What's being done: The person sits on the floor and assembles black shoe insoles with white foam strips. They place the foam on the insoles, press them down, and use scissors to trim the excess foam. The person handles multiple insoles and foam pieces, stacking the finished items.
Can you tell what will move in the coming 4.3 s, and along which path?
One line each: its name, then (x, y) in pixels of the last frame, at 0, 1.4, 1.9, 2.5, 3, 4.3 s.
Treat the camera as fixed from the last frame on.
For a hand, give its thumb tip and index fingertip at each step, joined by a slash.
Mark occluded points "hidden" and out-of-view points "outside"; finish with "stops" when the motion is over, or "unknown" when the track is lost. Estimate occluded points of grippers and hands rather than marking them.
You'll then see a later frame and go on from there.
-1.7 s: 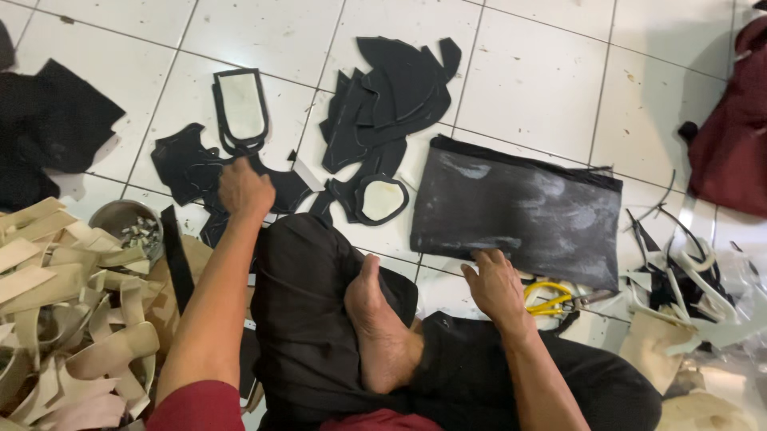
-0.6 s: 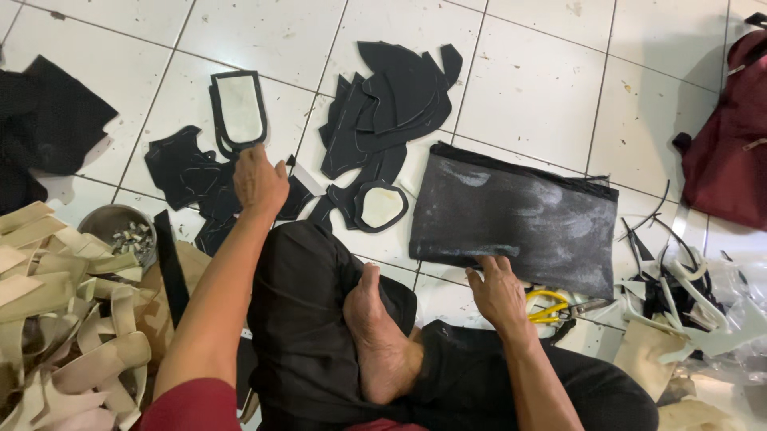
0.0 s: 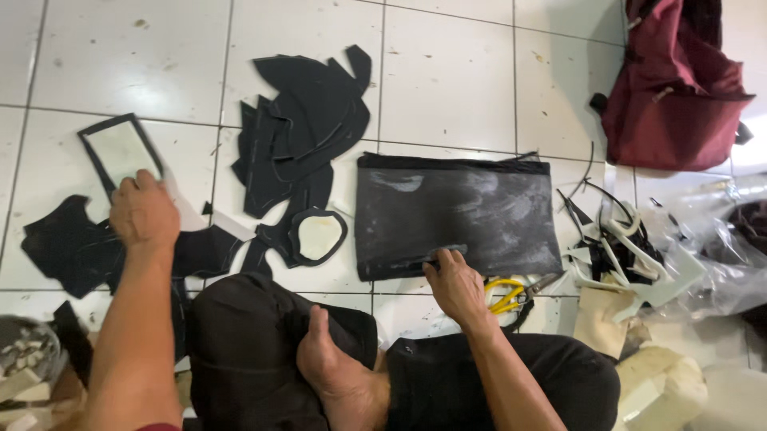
black foam-backed insole piece with white end band: (123, 156) (405, 221) (400, 228) (402, 225) (391, 224) (404, 236)
left hand: (160, 182)/(145, 181) (391, 235)/(377, 240) (384, 239)/(373, 241) (379, 235)/(371, 238) (369, 232)/(364, 233) (440, 206)/(434, 198)
right hand: (426, 267)/(435, 265) (407, 232)/(414, 231) (404, 238)/(421, 234) (417, 236)/(424, 229) (406, 234)/(411, 228) (413, 238)/(417, 231)

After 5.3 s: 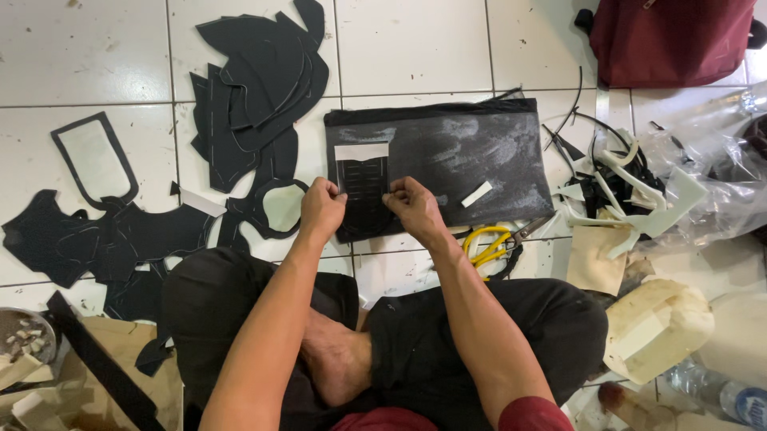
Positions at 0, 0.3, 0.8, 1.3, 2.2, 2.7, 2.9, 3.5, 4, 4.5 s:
black foam-backed insole piece with white end band: (363, 189) (361, 189) (376, 209) (380, 206) (378, 206) (377, 207) (377, 207) (377, 207) (388, 205) (373, 208)
left hand: (344, 196)/(336, 195) (344, 196)/(335, 192) (362, 192)/(354, 190) (350, 210)/(342, 202) (347, 208)/(337, 200) (347, 210)/(338, 201) (349, 211)/(334, 200) (346, 210)/(330, 198) (398, 190)/(385, 174) (418, 201)/(409, 169)
right hand: (386, 202)/(388, 191) (383, 200)/(387, 190) (405, 199)/(411, 189) (415, 212)/(420, 205) (412, 214)/(419, 208) (412, 214)/(419, 209) (414, 215)/(420, 209) (412, 214)/(419, 208) (433, 184)/(433, 188) (428, 172)/(426, 182)

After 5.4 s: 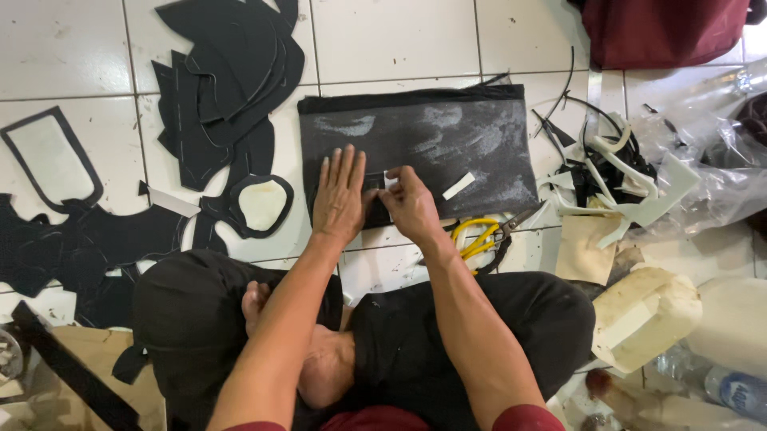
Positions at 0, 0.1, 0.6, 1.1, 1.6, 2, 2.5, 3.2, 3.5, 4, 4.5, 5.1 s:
left hand: (378, 190)/(363, 153) (372, 191)/(374, 173) (357, 203)/(365, 182) (351, 210)/(365, 181) (344, 202)/(362, 180) (354, 211)/(364, 181) (356, 216)/(363, 181) (357, 217)/(363, 182) (358, 218)/(362, 182) (358, 213)/(362, 180) (358, 215)/(362, 183) (353, 223)/(357, 183)
right hand: (382, 194)/(389, 178) (383, 194)/(379, 177) (379, 204)/(373, 179) (378, 217)/(373, 180) (374, 221)/(373, 177) (354, 242)/(367, 197) (377, 215)/(388, 190) (393, 239)/(396, 206) (395, 234)/(394, 207) (357, 245)/(373, 206) (365, 237)/(369, 198) (368, 241)/(368, 202)

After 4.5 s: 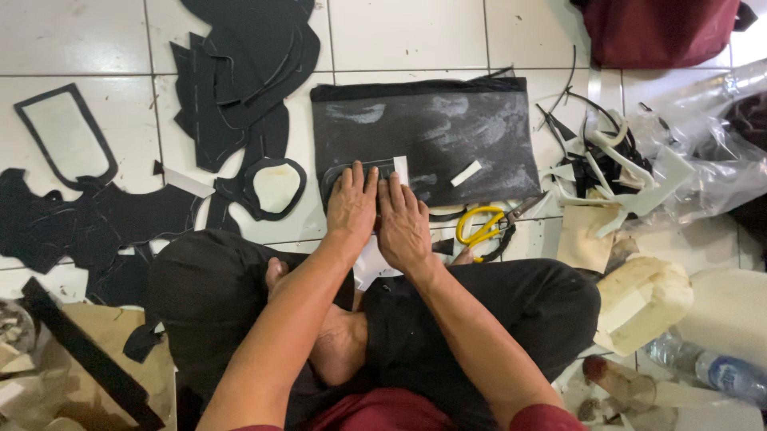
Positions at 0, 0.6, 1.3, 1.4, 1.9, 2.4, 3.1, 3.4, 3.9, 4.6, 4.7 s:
black foam-backed insole piece with white end band: (372, 186) (370, 183) (375, 182) (375, 182) (410, 171) (398, 180) stops
large black scuffed work mat: (424, 144) (424, 144) (424, 144) (424, 144) (399, 98) (375, 110) stops
black loop-shaped trimming scrap: (446, 215) (446, 215) (446, 215) (446, 215) (446, 215) (446, 215) (454, 166) (473, 165) stops
left hand: (370, 199)/(374, 169) (365, 206)/(370, 167) (377, 205)/(371, 166) (381, 207)/(370, 167) (406, 202)/(390, 173) (386, 210)/(378, 194) (401, 216)/(402, 176) (398, 214)/(397, 175) (392, 216)/(396, 173) (393, 217)/(386, 160) (389, 214)/(386, 159)
right hand: (378, 219)/(382, 181) (380, 224)/(381, 186) (388, 226)/(383, 189) (391, 219)/(391, 186) (420, 187)/(430, 170) (410, 193)/(415, 180) (417, 161)/(429, 171) (453, 174)/(463, 168) (409, 159)/(423, 165) (395, 195)/(413, 170) (394, 202)/(413, 175)

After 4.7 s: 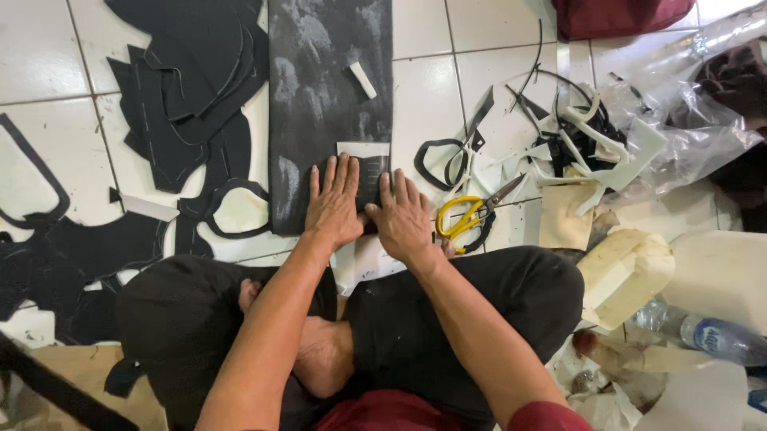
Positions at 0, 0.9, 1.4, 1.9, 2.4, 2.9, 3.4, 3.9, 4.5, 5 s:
left hand: (363, 217)/(354, 161) (358, 215)/(349, 179) (352, 251)/(354, 211) (353, 261)/(360, 221) (357, 246)/(359, 224) (365, 221)/(351, 201) (376, 225)/(379, 186) (374, 227)/(379, 185) (372, 220)/(382, 175) (372, 225)/(381, 175)
right hand: (366, 206)/(383, 175) (388, 221)/(392, 194) (383, 243)/(381, 209) (374, 254)/(375, 221) (380, 241)/(380, 212) (385, 222)/(389, 216) (388, 202)/(395, 202) (387, 186)/(395, 188) (388, 171)/(395, 174) (388, 165)/(396, 171)

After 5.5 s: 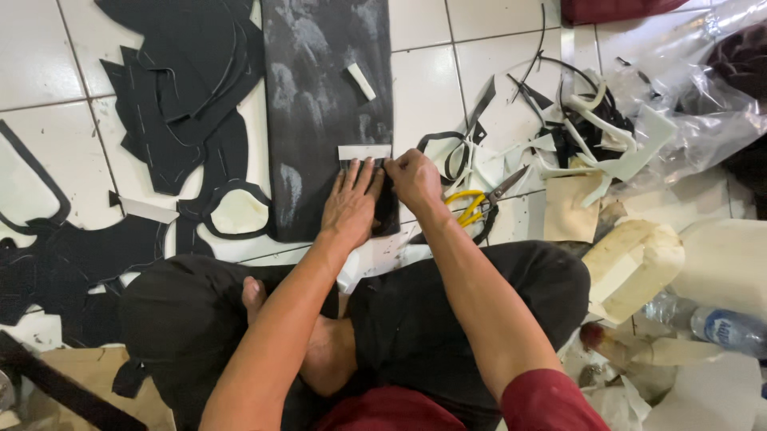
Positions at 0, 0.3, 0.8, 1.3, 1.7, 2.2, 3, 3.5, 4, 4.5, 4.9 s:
left hand: (376, 227)/(381, 174) (376, 224)/(381, 173) (379, 218)/(382, 172) (370, 219)/(383, 172) (374, 220)/(383, 172) (380, 209)/(378, 172) (377, 209)/(378, 171) (382, 215)/(381, 174) (384, 209)/(381, 170) (371, 213)/(371, 174) (370, 211)/(371, 173)
right hand: (386, 162)/(393, 169) (390, 192)/(398, 199) (390, 196)/(397, 201) (390, 194)/(398, 196) (390, 179)/(398, 186) (391, 203)/(400, 208) (399, 228)/(386, 198) (402, 216)/(390, 177) (400, 242)/(391, 210) (392, 252)/(384, 217) (385, 250)/(378, 219)

